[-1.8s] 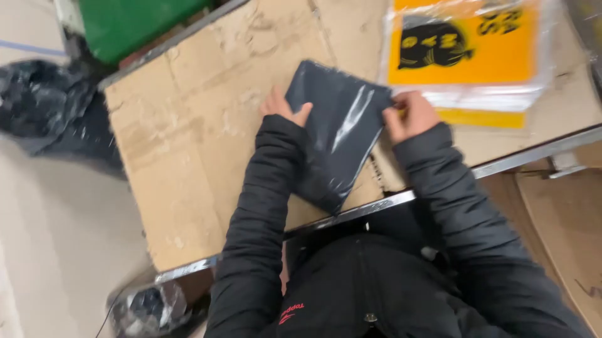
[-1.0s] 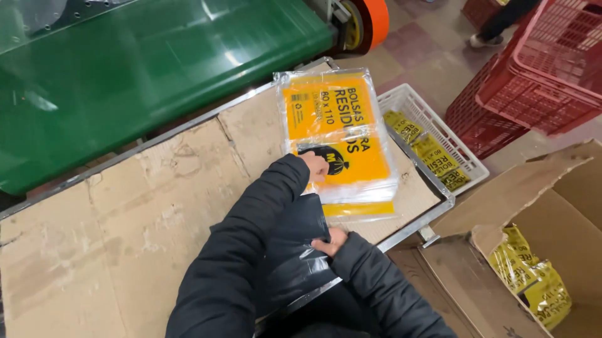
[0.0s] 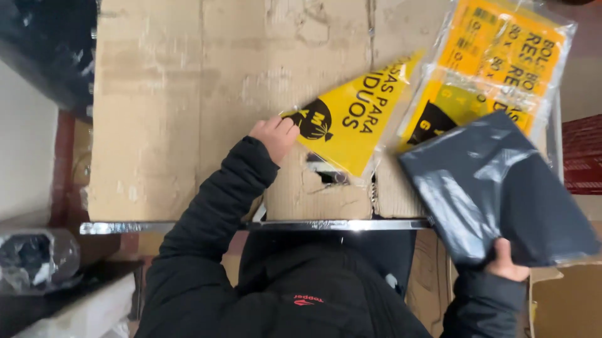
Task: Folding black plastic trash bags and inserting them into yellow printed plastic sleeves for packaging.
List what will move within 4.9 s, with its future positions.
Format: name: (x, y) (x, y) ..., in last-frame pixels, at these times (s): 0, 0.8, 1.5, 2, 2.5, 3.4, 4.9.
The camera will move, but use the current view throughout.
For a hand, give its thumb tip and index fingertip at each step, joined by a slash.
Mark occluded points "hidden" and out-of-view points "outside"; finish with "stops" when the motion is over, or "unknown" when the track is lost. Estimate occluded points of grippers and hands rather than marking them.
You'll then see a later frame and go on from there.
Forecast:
black plastic trash bags: (494, 192) (411, 190) (346, 184) (345, 198) (371, 121) hidden hidden
yellow printed plastic sleeve: (353, 117) (382, 64) (362, 64) (363, 107) (387, 111) outside hidden
left hand: (290, 137)/(290, 136) (340, 113)/(345, 104) (296, 133)/(298, 128) (297, 179)/(303, 164) (301, 166)/(308, 157) (351, 204)/(358, 202) outside
right hand: (500, 238)/(514, 235) (438, 221)/(442, 205) (404, 132)/(406, 130) (407, 185)/(409, 187) (433, 164)/(422, 174) outside (423, 111)/(416, 134)

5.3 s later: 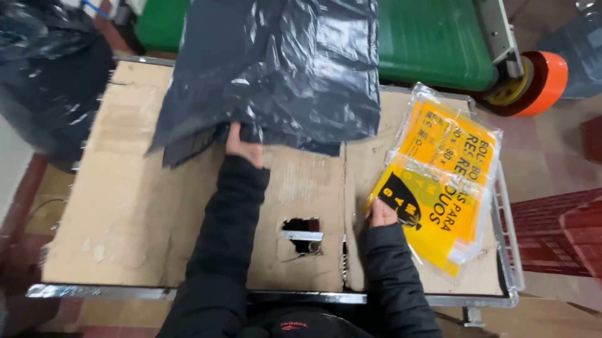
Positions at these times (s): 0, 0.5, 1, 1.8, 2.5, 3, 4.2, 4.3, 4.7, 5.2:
black plastic trash bags: (277, 70) (230, 252) (295, 156) (283, 215) (281, 254) (288, 206) (289, 222) (292, 223) (293, 227) (298, 230)
left hand: (239, 120)/(244, 107) (153, 217)/(170, 195) unknown
right hand: (376, 199)/(370, 214) (351, 259)/(351, 256) (399, 192)/(393, 187) (413, 286)/(424, 267) (406, 312)/(408, 296) (330, 243)/(333, 218) (398, 187)/(385, 179) (394, 171)/(384, 167) (362, 158)/(364, 149) (399, 245)/(388, 233)

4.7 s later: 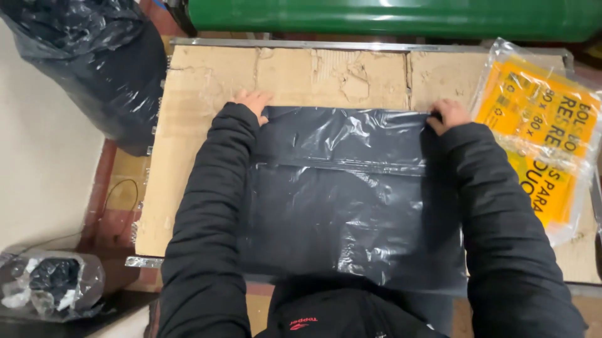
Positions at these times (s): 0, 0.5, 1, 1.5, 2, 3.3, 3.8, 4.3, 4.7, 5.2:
black plastic trash bags: (350, 195) (359, 197) (361, 202) (364, 210) (380, 196) (411, 284) (385, 156) (533, 136) (467, 251) (423, 225)
yellow printed plastic sleeve: (536, 141) (536, 141) (536, 141) (536, 141) (536, 141) (501, 162) (478, 217) (378, 132) (350, 119) (338, 121)
left hand: (265, 118)/(269, 98) (238, 199)/(242, 192) (335, 223)/(330, 186) (299, 282)/(292, 273) (322, 195)/(321, 187) (465, 196)/(465, 191) (406, 247)/(423, 226) (357, 187)/(359, 183) (367, 178)/(358, 175) (334, 190)/(333, 186)
right hand: (430, 121)/(432, 111) (474, 219)/(461, 206) (367, 193)/(379, 170) (322, 268)/(317, 243) (374, 254)/(377, 234) (447, 314)/(445, 309) (465, 222)/(467, 208) (535, 178)/(542, 174) (512, 286)/(519, 264) (450, 264)/(453, 248)

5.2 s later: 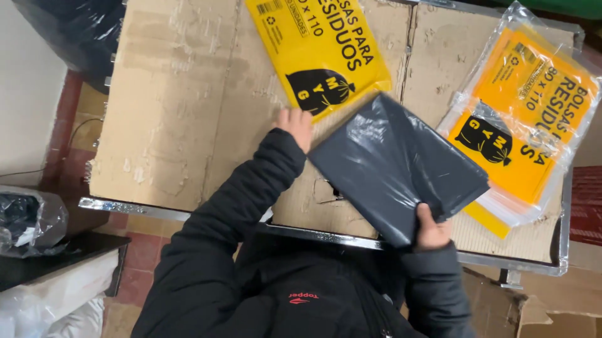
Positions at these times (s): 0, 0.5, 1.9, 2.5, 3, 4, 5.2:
black plastic trash bags: (397, 169) (374, 171) (333, 115) hidden hidden hidden hidden
yellow printed plastic sleeve: (318, 47) (303, 54) (336, 103) (455, 252) outside hidden hidden
black plastic trash bags: hidden hidden hidden hidden hidden (318, 46) (333, 57)
left hand: (307, 127)/(307, 122) (290, 131)/(287, 128) (289, 179)/(283, 175) (281, 101)/(281, 117) outside (232, 126)/(250, 96) (196, 121)/(186, 123)
right hand: (419, 208)/(424, 192) (409, 197)/(408, 182) (391, 180)/(365, 188) (502, 266)/(482, 227) outside (429, 149)/(462, 138) (438, 164)/(443, 153)

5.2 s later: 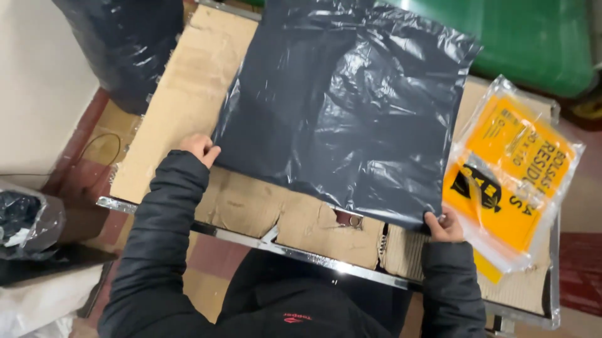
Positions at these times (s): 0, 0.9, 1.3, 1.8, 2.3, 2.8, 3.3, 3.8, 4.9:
black plastic trash bags: (343, 113) (325, 154) (341, 159) (329, 179) (321, 133) (301, 144) (297, 155) (321, 179) (348, 175)
left hand: (217, 149)/(207, 150) (343, 130)/(342, 103) (314, 98)/(319, 87) (250, 86)/(240, 76) unknown
right hand: (429, 217)/(433, 208) (421, 109)/(447, 105) (455, 92)/(460, 88) (452, 148)/(444, 138) (481, 143)/(473, 138) (365, 154)/(365, 136) (361, 156)/(376, 138) (284, 233)/(281, 205) (391, 184)/(415, 178)

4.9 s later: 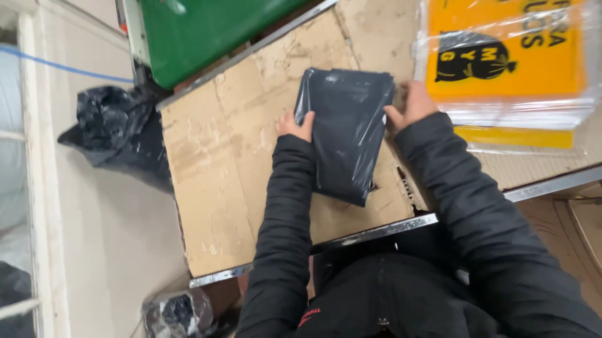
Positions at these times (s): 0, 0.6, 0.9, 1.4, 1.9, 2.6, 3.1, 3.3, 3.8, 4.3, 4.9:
black plastic trash bags: (343, 133) (375, 187) (391, 176) (387, 171) (507, 89) (475, 185) (445, 171) (442, 136) (366, 165) (376, 176) hidden
yellow printed plastic sleeve: (503, 33) (503, 33) outside outside (417, 70) (354, 70) (350, 77) (350, 73) (336, 81) (380, 160) (349, 143)
left hand: (311, 113)/(291, 108) (453, 70)/(463, 59) (471, 63)/(471, 54) (458, 33)/(456, 33) (324, 146)/(327, 143) (356, 124)/(351, 116) (343, 128)/(338, 122) (329, 137)/(326, 129) (304, 150)/(303, 139) (335, 239)/(346, 219) (380, 228)/(389, 221)
right hand: (386, 111)/(404, 87) (396, 150)/(394, 145) (399, 149)/(393, 148) (402, 150)/(392, 137) (498, 101)/(504, 87) (538, 203)/(542, 183) (493, 183)/(487, 169) (467, 171)/(467, 155) (398, 97)/(400, 97) (448, 206)/(446, 211) (377, 173)/(362, 172)

